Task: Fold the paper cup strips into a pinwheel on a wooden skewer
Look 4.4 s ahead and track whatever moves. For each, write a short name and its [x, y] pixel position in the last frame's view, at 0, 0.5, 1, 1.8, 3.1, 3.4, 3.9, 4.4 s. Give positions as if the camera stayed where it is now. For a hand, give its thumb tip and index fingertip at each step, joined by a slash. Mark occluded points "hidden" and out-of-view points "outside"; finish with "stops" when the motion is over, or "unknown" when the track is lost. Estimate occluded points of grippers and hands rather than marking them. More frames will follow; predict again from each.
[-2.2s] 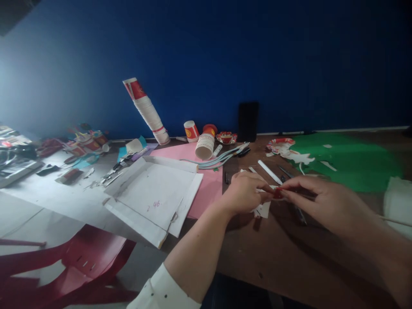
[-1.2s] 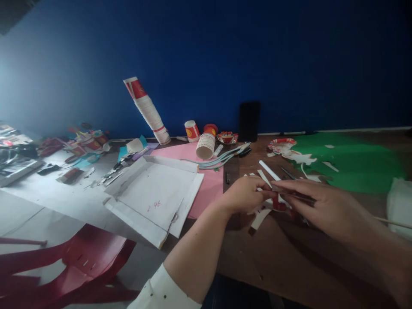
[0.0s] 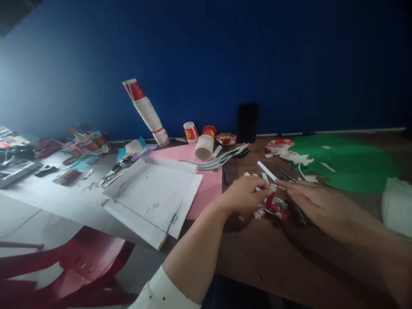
red and white paper cup cut into strips: [272, 201] [273, 203] [273, 201] [274, 198] [270, 199] [270, 199] [271, 193] [270, 191]
thin wooden skewer: hidden hidden hidden hidden [371, 218] [367, 216] [384, 222] [386, 221]
left hand: [271, 192]/[268, 198] [272, 194]/[269, 200] [274, 195]/[272, 191] [278, 192]/[279, 194] [274, 190]/[271, 198] [275, 189]/[270, 199] [278, 195]/[279, 179] [280, 198]/[280, 190]
right hand: [288, 189]/[273, 181] [279, 191]/[273, 196] [280, 188]/[279, 198] [278, 189]/[285, 199] [276, 195]/[275, 195] [277, 194]/[276, 195] [284, 188]/[283, 189] [283, 191]/[284, 193]

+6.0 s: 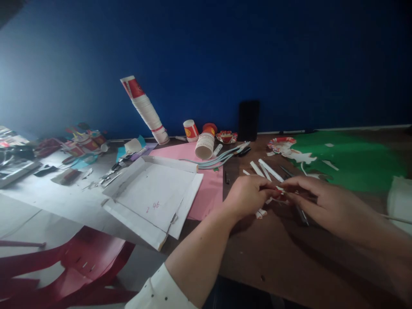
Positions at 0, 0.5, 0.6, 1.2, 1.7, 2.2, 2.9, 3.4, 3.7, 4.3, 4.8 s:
thin wooden skewer: [388, 217] [394, 218] [395, 218] [397, 226] hidden hidden hidden [381, 220] [380, 218] [385, 219] [370, 211]
left hand: [276, 191]/[279, 194] [281, 189]/[281, 192] [281, 189]/[281, 192] [275, 188]/[276, 191] [277, 186]/[279, 187] [278, 187]/[277, 183] [273, 186]/[278, 187] [270, 186]/[269, 192] [268, 186]/[267, 194] [269, 184]/[266, 195] [273, 183]/[268, 195]

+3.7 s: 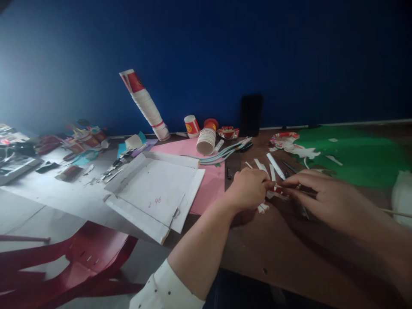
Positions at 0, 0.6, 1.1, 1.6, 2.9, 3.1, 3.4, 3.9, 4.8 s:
thin wooden skewer: [386, 211] [391, 212] [376, 205] [370, 200] [379, 205] [377, 205] [371, 204] [372, 205] [398, 204]
left hand: [271, 181]/[269, 189] [272, 179]/[268, 190] [276, 178]/[271, 190] [274, 178]/[269, 190] [275, 184]/[273, 185] [279, 184]/[274, 183] [280, 187]/[273, 189] [274, 189]/[269, 195] [256, 186]/[271, 180]
right hand: [284, 189]/[280, 187] [286, 187]/[281, 186] [281, 184]/[277, 185] [280, 185]/[276, 184] [285, 180]/[281, 181] [284, 182]/[280, 184] [280, 186]/[281, 191] [283, 189]/[280, 189] [297, 186]/[287, 185]

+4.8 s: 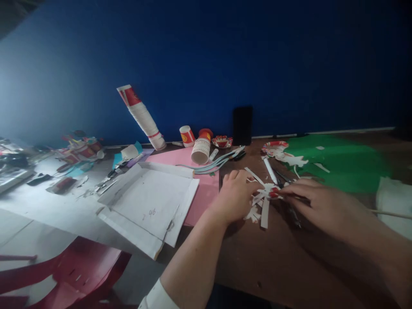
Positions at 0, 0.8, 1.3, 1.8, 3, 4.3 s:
red and white paper cup cut into strips: [266, 193] [265, 188] [262, 182] [264, 186] stops
thin wooden skewer: [379, 212] [388, 218] [392, 229] hidden hidden [360, 222]
left hand: [249, 196]/[263, 189] [263, 205]/[262, 204] [260, 200]/[267, 197] [261, 199]/[264, 199] [259, 200]/[265, 201] [269, 201]/[267, 197]
right hand: [288, 194]/[279, 193] [285, 195]/[276, 192] [276, 210]/[273, 216] [270, 203]/[264, 202] [273, 202]/[263, 201] [270, 198]/[266, 200]

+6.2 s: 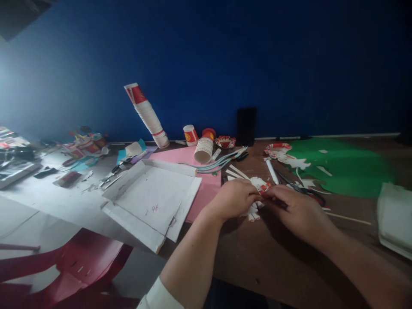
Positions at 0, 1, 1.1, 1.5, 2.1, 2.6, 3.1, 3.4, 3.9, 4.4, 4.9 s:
thin wooden skewer: [333, 215] [347, 228] [348, 227] [350, 227] [341, 219] [342, 223] [339, 220] [338, 217] [337, 219] [340, 223] [346, 228]
right hand: [263, 199]/[261, 199] [261, 198]/[263, 201] [262, 198]/[263, 200] [263, 199]/[262, 201] [262, 201]/[264, 202] [265, 199]/[263, 199] [267, 200]/[267, 200] [266, 200]/[269, 203] [266, 199]/[262, 193] [265, 198]/[260, 195] [267, 196]/[264, 198]

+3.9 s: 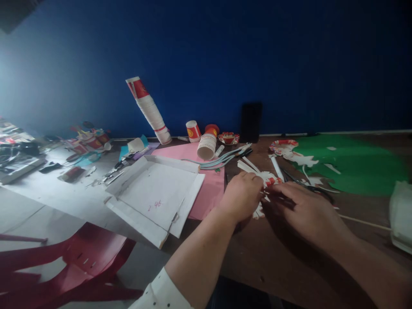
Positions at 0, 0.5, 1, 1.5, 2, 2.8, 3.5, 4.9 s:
thin wooden skewer: [348, 218] [350, 222] [357, 227] hidden hidden hidden [354, 223] [381, 238]
left hand: [262, 191]/[259, 190] [263, 189]/[261, 190] [267, 193]/[263, 189] [266, 193]/[265, 193] [267, 193]/[264, 192] [266, 194]/[264, 195] stops
right hand: [272, 196]/[266, 190] [270, 195]/[264, 192] [272, 193]/[269, 195] [270, 193]/[270, 199] [269, 194]/[269, 197] [268, 195]/[270, 199] stops

